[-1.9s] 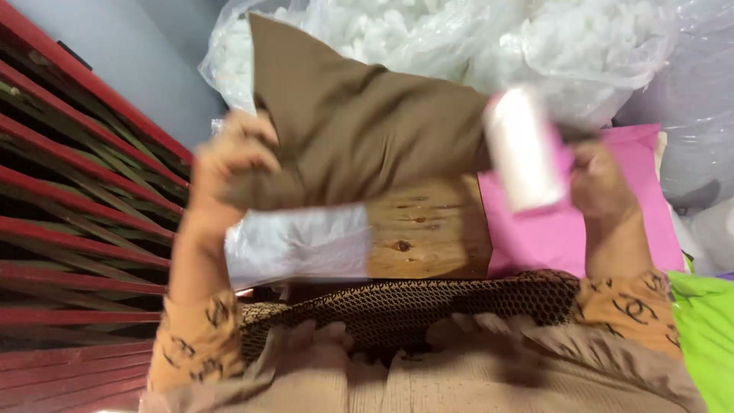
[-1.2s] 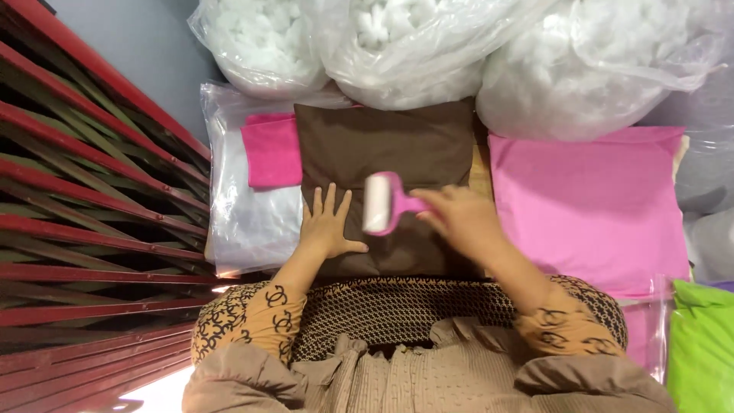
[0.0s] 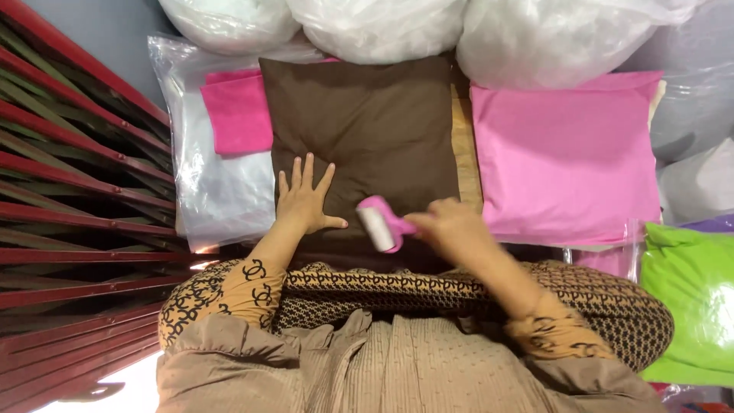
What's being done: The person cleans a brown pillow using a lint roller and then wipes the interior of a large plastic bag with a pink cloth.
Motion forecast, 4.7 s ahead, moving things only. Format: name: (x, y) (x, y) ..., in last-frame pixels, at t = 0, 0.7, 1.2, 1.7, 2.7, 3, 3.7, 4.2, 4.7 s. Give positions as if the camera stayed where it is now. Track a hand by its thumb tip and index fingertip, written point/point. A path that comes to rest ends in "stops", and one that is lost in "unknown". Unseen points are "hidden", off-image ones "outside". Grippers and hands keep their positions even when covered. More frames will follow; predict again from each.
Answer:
brown pillow: (362, 149) (362, 149) (362, 149) (362, 149) (365, 151) (374, 151) (332, 158) stops
pink lint roller: (393, 225) (485, 200) (433, 181) (398, 128) (430, 101) (409, 117) (443, 141) (408, 109) (422, 146)
left hand: (347, 226)/(331, 167) (346, 227)/(330, 167) (344, 213)/(325, 153) (350, 200)/(331, 147) (308, 160)/(279, 152) (305, 180)/(299, 177) (334, 167)/(288, 115) (340, 217)/(297, 169) (352, 241)/(325, 180)
right hand: (417, 235)/(409, 221) (509, 212)/(505, 195) (446, 188)/(445, 172) (416, 130)/(414, 116) (449, 129)/(451, 118) (429, 133)/(427, 130) (481, 151)/(469, 136) (415, 104)/(427, 93) (444, 147)/(437, 133)

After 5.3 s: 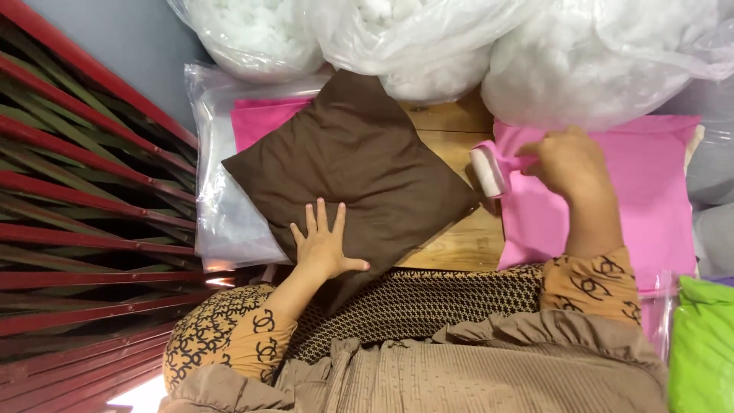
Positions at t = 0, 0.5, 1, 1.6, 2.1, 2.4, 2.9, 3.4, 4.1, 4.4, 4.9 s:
brown pillow: (347, 187) (347, 187) (347, 187) (348, 190) (374, 187) (390, 181) (387, 193) stops
pink lint roller: (501, 166) (473, 157) (457, 138) (376, 143) (441, 252) (497, 279) (419, 251) (449, 247) (453, 251) (495, 208) (493, 175)
left hand: (369, 269)/(341, 203) (359, 252)/(322, 194) (359, 250)/(324, 196) (294, 210)/(284, 216) (251, 152)/(252, 147) (374, 123)/(359, 84) (378, 263)/(342, 213) (380, 268)/(345, 214) (361, 257)/(337, 195) (372, 249)/(343, 183) (376, 247)/(351, 184)
right hand: (523, 173)/(516, 166) (487, 160)/(486, 146) (475, 143)/(475, 127) (397, 155)/(392, 144) (479, 244)/(453, 227) (531, 279)/(499, 266) (443, 254)/(435, 243) (472, 253)/(463, 237) (475, 254)/(464, 241) (524, 214)/(516, 206) (520, 185)/(517, 166)

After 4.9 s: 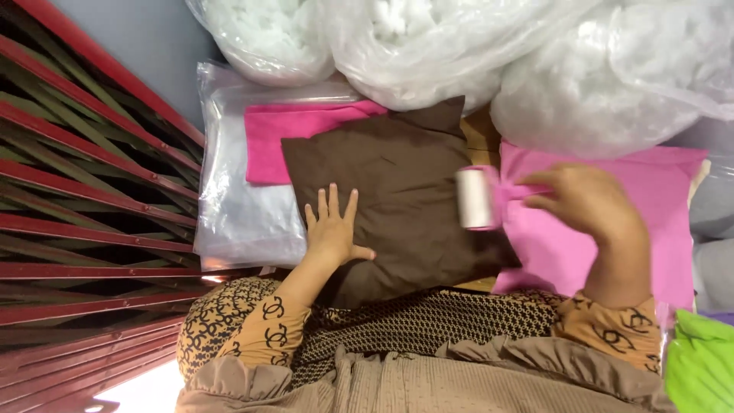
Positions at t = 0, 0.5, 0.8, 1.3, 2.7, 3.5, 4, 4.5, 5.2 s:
brown pillow: (390, 206) (390, 206) (390, 206) (390, 206) (348, 211) (357, 203) stops
pink lint roller: (495, 195) (503, 176) (410, 233) (432, 257) (461, 191) (385, 250) (431, 213) (427, 175) (375, 193)
left hand: (374, 258)/(353, 193) (369, 253)/(343, 195) (368, 252)/(341, 195) (368, 251)/(341, 194) (339, 212)/(310, 167) (349, 251)/(331, 191) (371, 249)/(336, 190) (356, 254)/(320, 193) (375, 264)/(337, 206)
right hand: (521, 207)/(520, 187) (522, 188)/(521, 171) (426, 239)/(423, 225) (455, 265)/(445, 248) (490, 214)/(491, 189) (411, 261)/(400, 243) (455, 221)/(445, 205) (452, 182)/(446, 165) (392, 190)/(385, 182)

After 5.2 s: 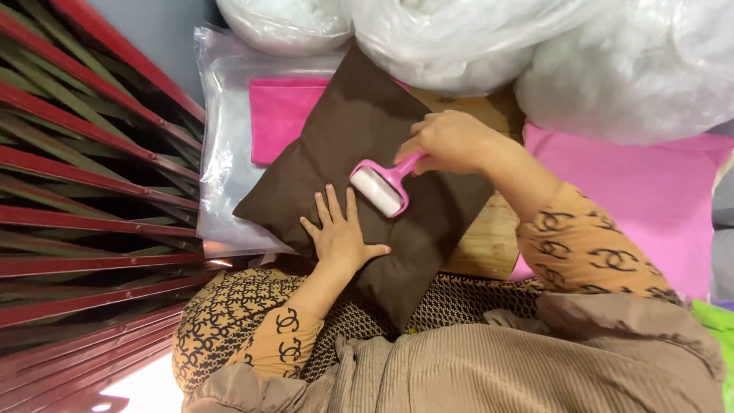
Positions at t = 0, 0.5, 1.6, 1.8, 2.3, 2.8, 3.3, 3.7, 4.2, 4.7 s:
brown pillow: (367, 186) (367, 186) (367, 186) (367, 186) (367, 186) (367, 186) (376, 193) (457, 88) (419, 190) (414, 184)
pink lint roller: (391, 178) (425, 202) (439, 165) (514, 187) (477, 185) (510, 215) (457, 167) (566, 171) (526, 301) (497, 195)
left hand: (389, 251)/(348, 190) (398, 248)/(363, 186) (396, 252)/(363, 187) (400, 222)/(358, 175) (359, 174)/(347, 148) (376, 168)/(360, 155) (376, 106)/(348, 86) (353, 19)/outside (343, 256)/(337, 220) (397, 207)/(388, 172)
right hand: (410, 175)/(402, 166) (450, 201)/(439, 189) (461, 180)/(458, 160) (531, 190)/(532, 180) (491, 192)/(493, 179) (526, 227)/(524, 208) (479, 187)/(473, 176) (613, 204)/(616, 166) (565, 314)/(545, 292) (516, 211)/(525, 193)

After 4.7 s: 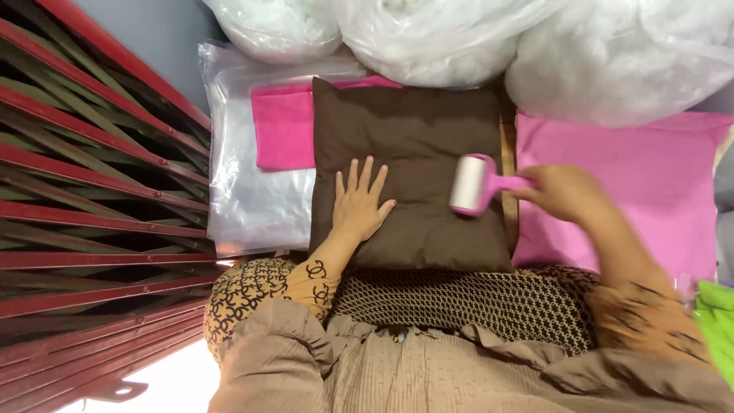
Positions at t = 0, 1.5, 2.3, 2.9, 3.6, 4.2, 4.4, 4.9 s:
brown pillow: (409, 178) (407, 183) (399, 154) (396, 150) (397, 161) (393, 188) (388, 185) (388, 185)
pink lint roller: (489, 184) (456, 210) (432, 158) (418, 212) (457, 203) (412, 160) (438, 184) (493, 228)
left hand: (394, 201)/(384, 168) (401, 124)/(404, 122) (369, 206)/(348, 143) (379, 218)/(357, 166) (385, 122)/(381, 113) (367, 221)/(345, 164) (374, 230)/(357, 179) (390, 199)/(374, 167)
right hand: (507, 197)/(516, 181) (475, 233)/(470, 228) (459, 169)/(461, 148) (443, 222)/(446, 206) (470, 231)/(474, 215) (444, 180)/(446, 159) (456, 195)/(460, 178) (521, 245)/(522, 227)

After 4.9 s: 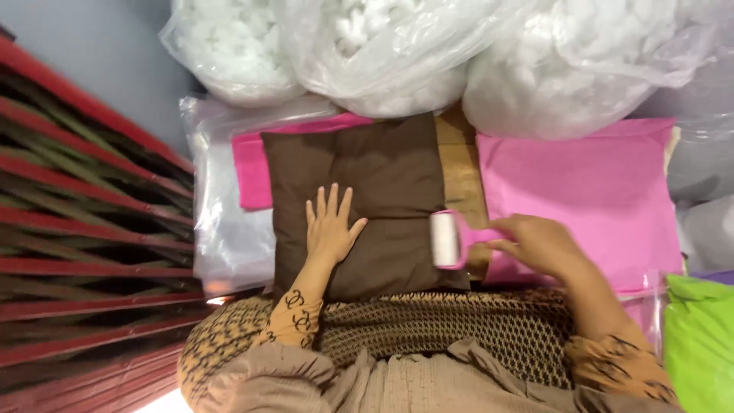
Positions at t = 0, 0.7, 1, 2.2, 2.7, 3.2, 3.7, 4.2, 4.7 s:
brown pillow: (361, 212) (361, 212) (361, 212) (361, 212) (361, 212) (361, 212) (354, 228) (658, 267) (595, 217)
pink lint roller: (464, 237) (453, 140) (454, 149) stops
left hand: (366, 219)/(349, 191) (395, 194)/(378, 169) (374, 190)/(355, 168) (357, 200)/(336, 179) (363, 210)/(345, 187) (360, 216)/(336, 192) (299, 206)/(297, 199) (553, 254)/(563, 240) (572, 231)/(579, 196)
right hand: (489, 250)/(489, 234) (432, 176)/(448, 150) (385, 192)/(395, 167) (373, 207)/(381, 178) (372, 207)/(382, 180) (386, 218)/(392, 194) (387, 217)/(379, 204) outside (579, 202)/(600, 179)

